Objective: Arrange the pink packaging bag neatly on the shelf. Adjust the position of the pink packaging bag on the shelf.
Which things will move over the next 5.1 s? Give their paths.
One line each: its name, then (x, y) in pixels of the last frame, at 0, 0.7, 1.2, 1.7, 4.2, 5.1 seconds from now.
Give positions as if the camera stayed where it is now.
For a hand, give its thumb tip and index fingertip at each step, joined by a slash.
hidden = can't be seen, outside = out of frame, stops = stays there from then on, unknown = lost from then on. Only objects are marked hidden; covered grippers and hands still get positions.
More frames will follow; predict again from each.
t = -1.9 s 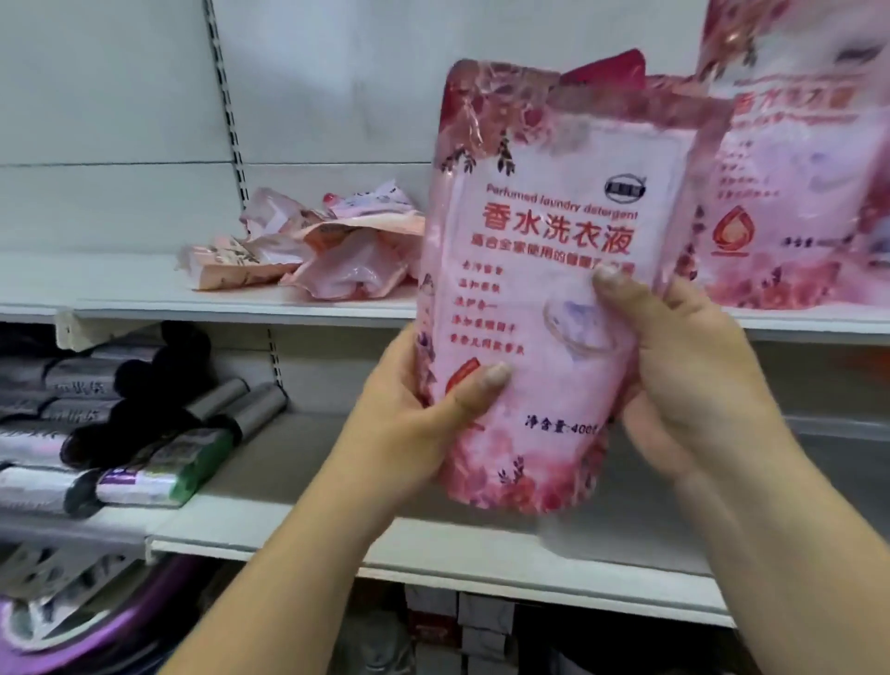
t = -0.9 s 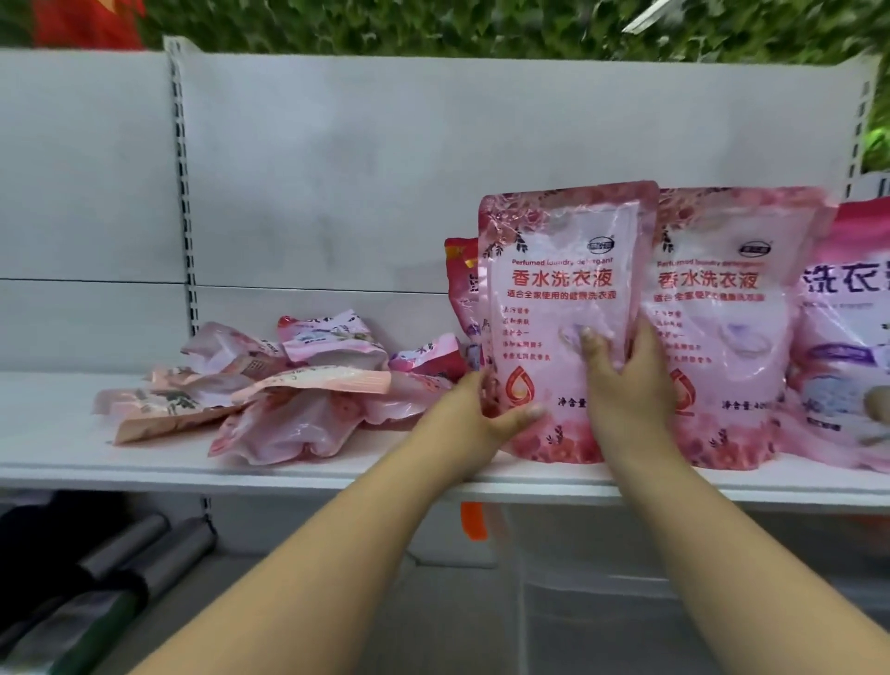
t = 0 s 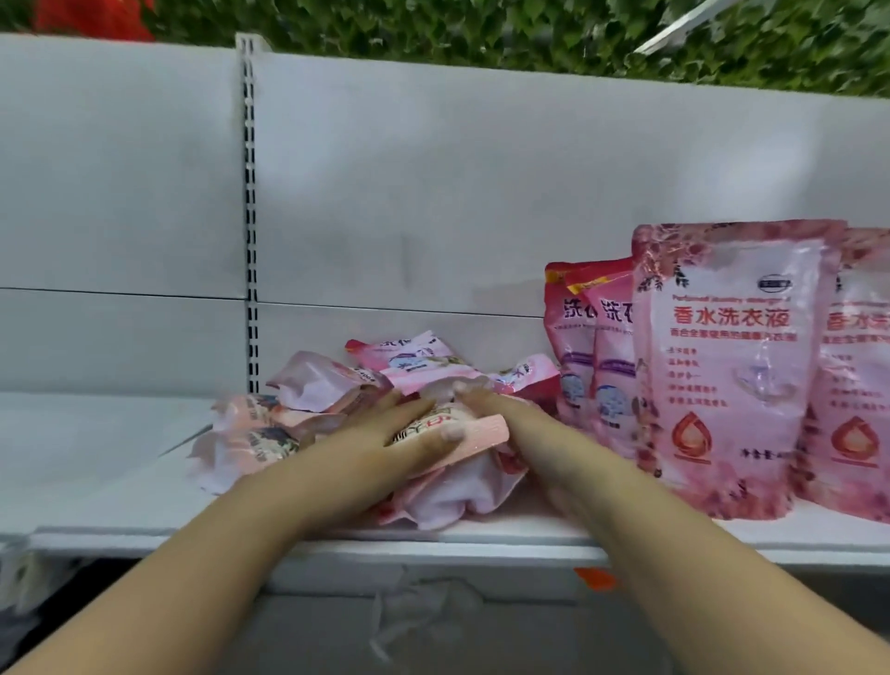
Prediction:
magenta-topped detergent pouch: (526, 376) (502, 387) (485, 346) (503, 281) (517, 251) (512, 263)
small peach illustrated pouch: (438, 434) (400, 424) stops
left hand: (473, 423)/(470, 373) (464, 367)/(445, 362) (459, 354)/(462, 385) (447, 292)/(484, 366) (477, 361)/(424, 412) (481, 413)/(454, 422)
right hand: (453, 390)/(437, 416) (500, 371)/(516, 383) (489, 318)/(487, 296) (533, 178)/(531, 163) (535, 247)/(527, 261) (529, 252)/(522, 275)

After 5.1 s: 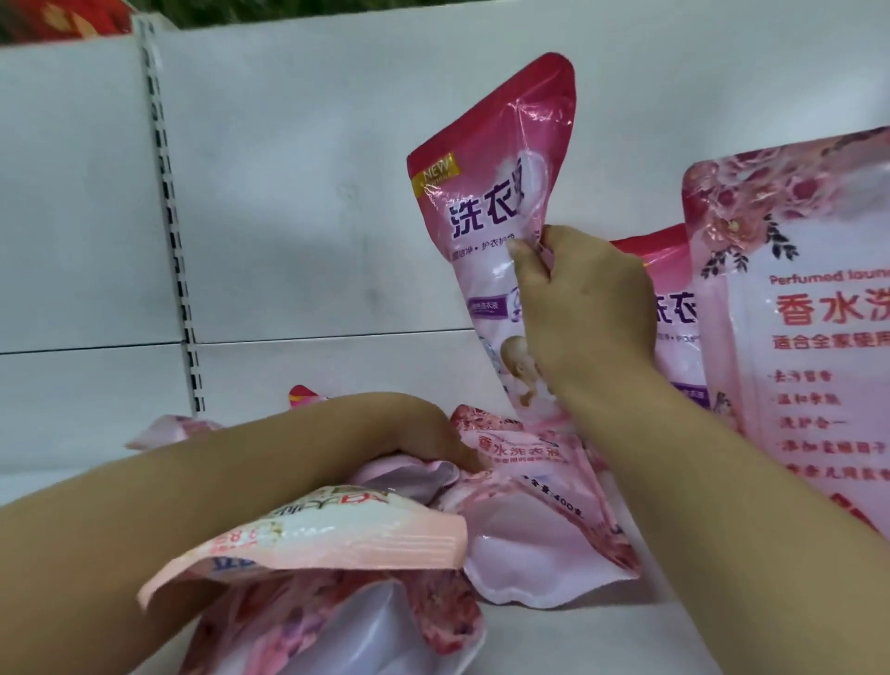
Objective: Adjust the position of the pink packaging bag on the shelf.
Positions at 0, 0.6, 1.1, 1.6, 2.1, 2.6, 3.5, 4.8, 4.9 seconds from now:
magenta-topped detergent pouch: (501, 244) (513, 155) (475, 355) (478, 355) (400, 324) stops
pink floral detergent pouch: (535, 508) (344, 238) (319, 311) (322, 305) (348, 264) (511, 357) (514, 371) (427, 350) (418, 348)
magenta-topped detergent pouch: (403, 476) (403, 476) (403, 476) (403, 476) (403, 476) (403, 476) (396, 430) (457, 256) (502, 292)
left hand: (486, 456)/(451, 472) (282, 149)/(292, 179) (287, 248)/(302, 274) (327, 291)/(324, 277) (327, 232)/(332, 223) (417, 318)/(430, 345) (371, 382)/(358, 355) (455, 213)/(474, 188) (548, 348)/(532, 264)
right hand: (523, 223)/(519, 260) (520, 158)/(521, 202) (482, 323)/(479, 358) (465, 352)/(481, 340) (353, 233)/(402, 246) (491, 266)/(520, 258) (514, 284)/(544, 288) (454, 52)/(456, 85) (489, 74)/(513, 93)

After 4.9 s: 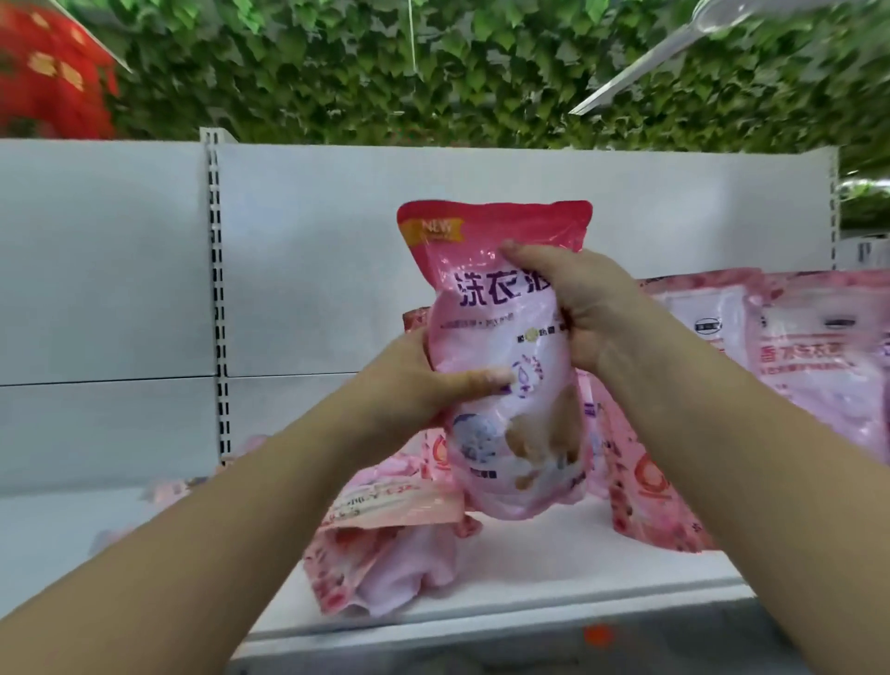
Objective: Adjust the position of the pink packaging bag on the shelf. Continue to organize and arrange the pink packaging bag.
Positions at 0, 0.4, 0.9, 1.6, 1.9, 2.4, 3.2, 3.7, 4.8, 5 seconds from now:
magenta-topped detergent pouch: (501, 359) (521, 415) (518, 432) (537, 416) (522, 401) stops
small peach illustrated pouch: (389, 501) (389, 501) (389, 501) (402, 503) (393, 549) (322, 552) (113, 460) (138, 528) (75, 517) (79, 513)
pink floral detergent pouch: (267, 470) (267, 470) (267, 470) (267, 470) (267, 470) (267, 470) (267, 470) (267, 470) (303, 446) (291, 398)
left hand: (522, 384)/(510, 343) (529, 440)/(529, 415) (499, 374)/(494, 370) (407, 488)/(375, 452) (406, 574)/(369, 514) outside/(317, 559) (126, 424)/(128, 441) (135, 468)/(145, 498) (69, 476)/(79, 493) (78, 475)/(87, 491)
right hand: (489, 251)/(500, 261) (512, 297)/(537, 303) (524, 357)/(527, 376) (548, 438)/(575, 392) (391, 512)/(420, 444) (369, 465)/(403, 351) (296, 435)/(343, 442) (289, 424)/(348, 477) (310, 431)/(312, 430) (303, 367)/(320, 355)

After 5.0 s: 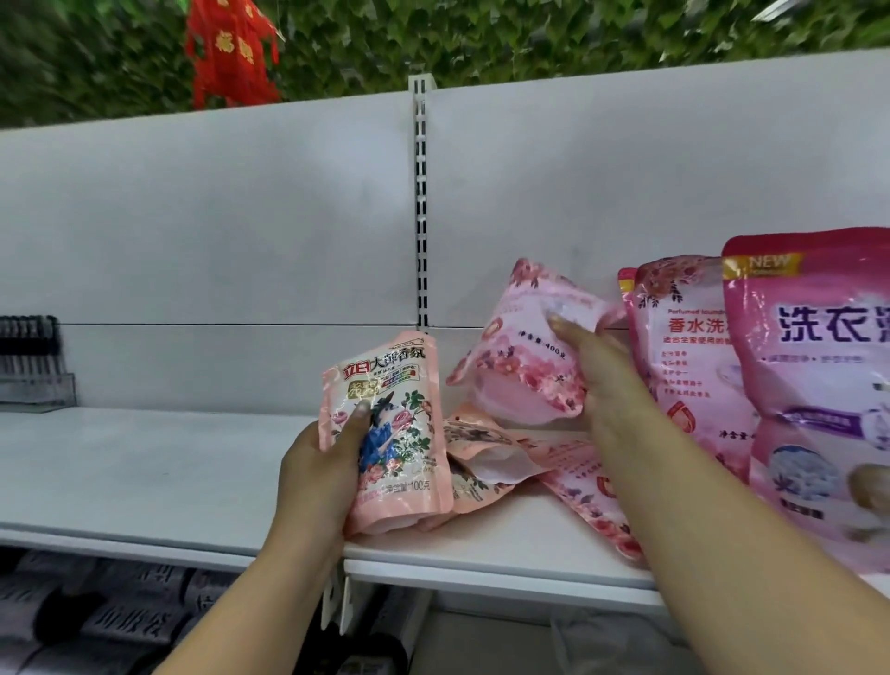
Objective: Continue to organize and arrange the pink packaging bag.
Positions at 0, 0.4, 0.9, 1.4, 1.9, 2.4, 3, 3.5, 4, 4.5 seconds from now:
small peach illustrated pouch: (387, 434) (425, 381) (438, 428) (438, 428) (438, 428) (438, 428) (438, 428) (438, 428) (438, 428) hidden
pink floral detergent pouch: (535, 348) (619, 181) (637, 208) (583, 300) (634, 343) (714, 311) (686, 437) (780, 462) (844, 442) (705, 244)
pink floral detergent pouch: (591, 487) (591, 487) (591, 487) (648, 487) (650, 553) (678, 580) outside outside outside (473, 455)
left hand: (369, 402)/(376, 416) (413, 345)/(404, 352) (604, 395)/(589, 389) (671, 541)/(651, 478) (693, 643)/(630, 548) (708, 565)/(692, 545) (544, 654)/(564, 661) outside outside (472, 454)/(491, 456)
right hand: (541, 318)/(550, 306) (578, 185)/(623, 176) (604, 228)/(646, 186) (558, 296)/(597, 246) (612, 293)/(635, 255) (694, 267)/(719, 225) (662, 369)/(673, 356) (700, 413)/(703, 361) (747, 403)/(801, 347) (631, 256)/(687, 216)

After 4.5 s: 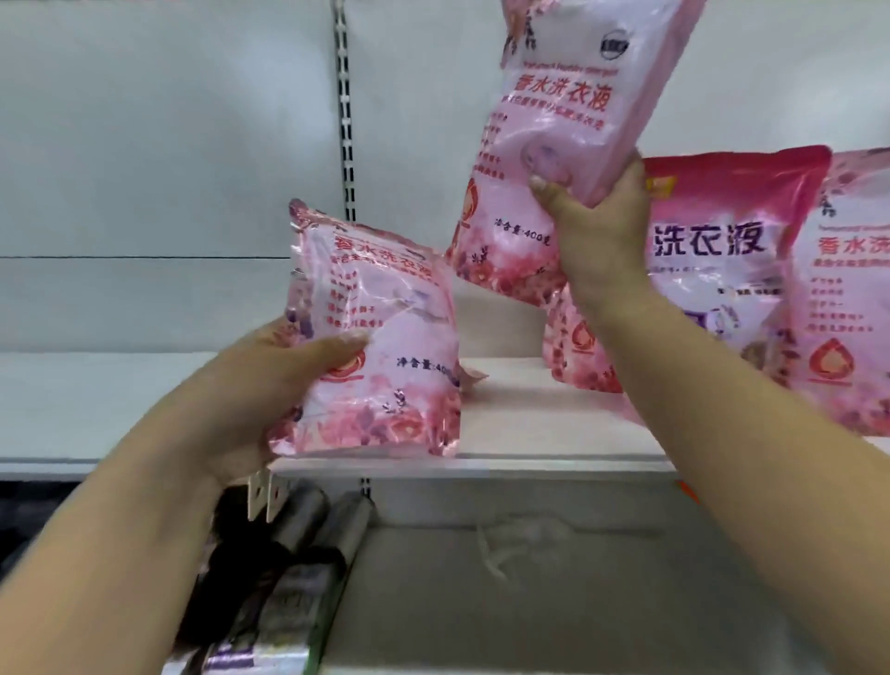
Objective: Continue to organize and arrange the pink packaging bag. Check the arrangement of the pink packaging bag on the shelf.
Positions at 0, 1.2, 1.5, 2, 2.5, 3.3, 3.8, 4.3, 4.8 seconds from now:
small peach illustrated pouch: hidden hidden hidden hidden (387, 350) (361, 381) (435, 414) (546, 323) (558, 328)
pink floral detergent pouch: (563, 139) (489, 280) (446, 263) stops
pink floral detergent pouch: (373, 341) (359, 352) (357, 344) (501, 198) (522, 286) (530, 282) (496, 263) stops
left hand: (376, 345)/(394, 347) (354, 359)/(370, 352) (356, 343)/(368, 340) (434, 318)/(416, 276) (374, 371)/(394, 366) (402, 444)/(387, 370) (485, 528)/(458, 456) (537, 383)/(523, 345) (537, 386)/(522, 365)
right hand: (527, 171)/(579, 136) (478, 302)/(496, 309) (430, 249)/(433, 290) (496, 158)/(519, 153) (526, 243)/(564, 233) (512, 305)/(538, 330) (426, 362)/(427, 361) (548, 236)/(548, 210) (554, 350)/(558, 329)

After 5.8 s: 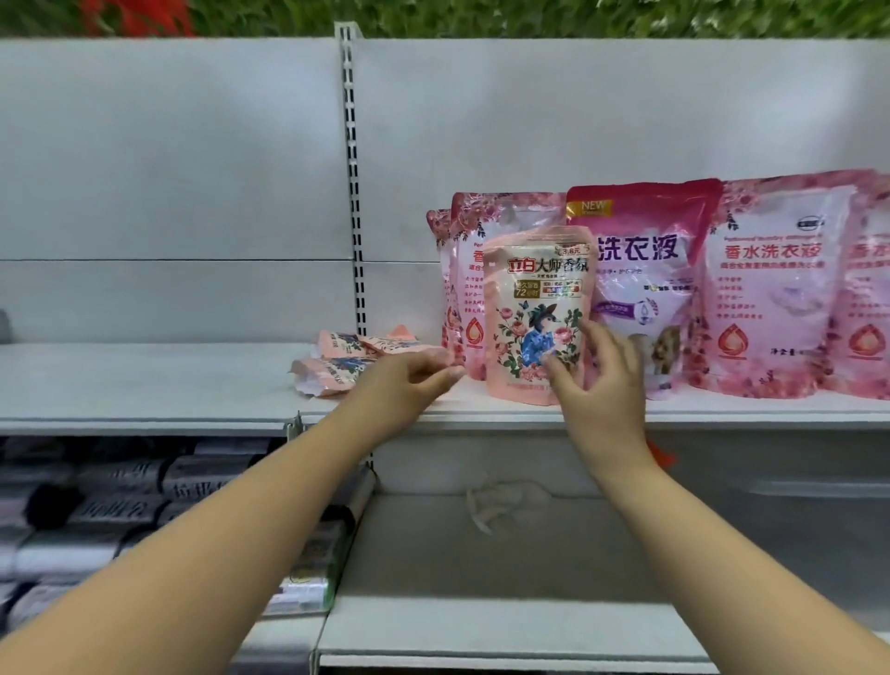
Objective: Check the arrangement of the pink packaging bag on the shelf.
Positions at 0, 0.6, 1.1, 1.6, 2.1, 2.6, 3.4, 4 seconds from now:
small peach illustrated pouch: (537, 317) (586, 315) (586, 315) (586, 315) (586, 315) (586, 315) hidden hidden
small peach illustrated pouch: (396, 345) (397, 349) (414, 361) (405, 345) (406, 307) (410, 280) (394, 290) (388, 300)
small peach illustrated pouch: (345, 344) (345, 344) (353, 349) (341, 355) (320, 302) (353, 315) (311, 303) (304, 301)
left hand: (463, 363)/(456, 376) (311, 350)/(326, 377) (362, 334)/(335, 348) (344, 331)/(314, 347) (315, 301)/(311, 291) (325, 296)/(331, 291) (306, 283)/(300, 278) (313, 291)/(316, 294)
right hand: (540, 348)/(571, 309) (380, 325)/(406, 330) (372, 339)/(416, 338) (389, 306)/(404, 308) (416, 271)/(432, 262) (401, 280)/(399, 293) (390, 275)/(402, 271) (386, 304)/(393, 304)

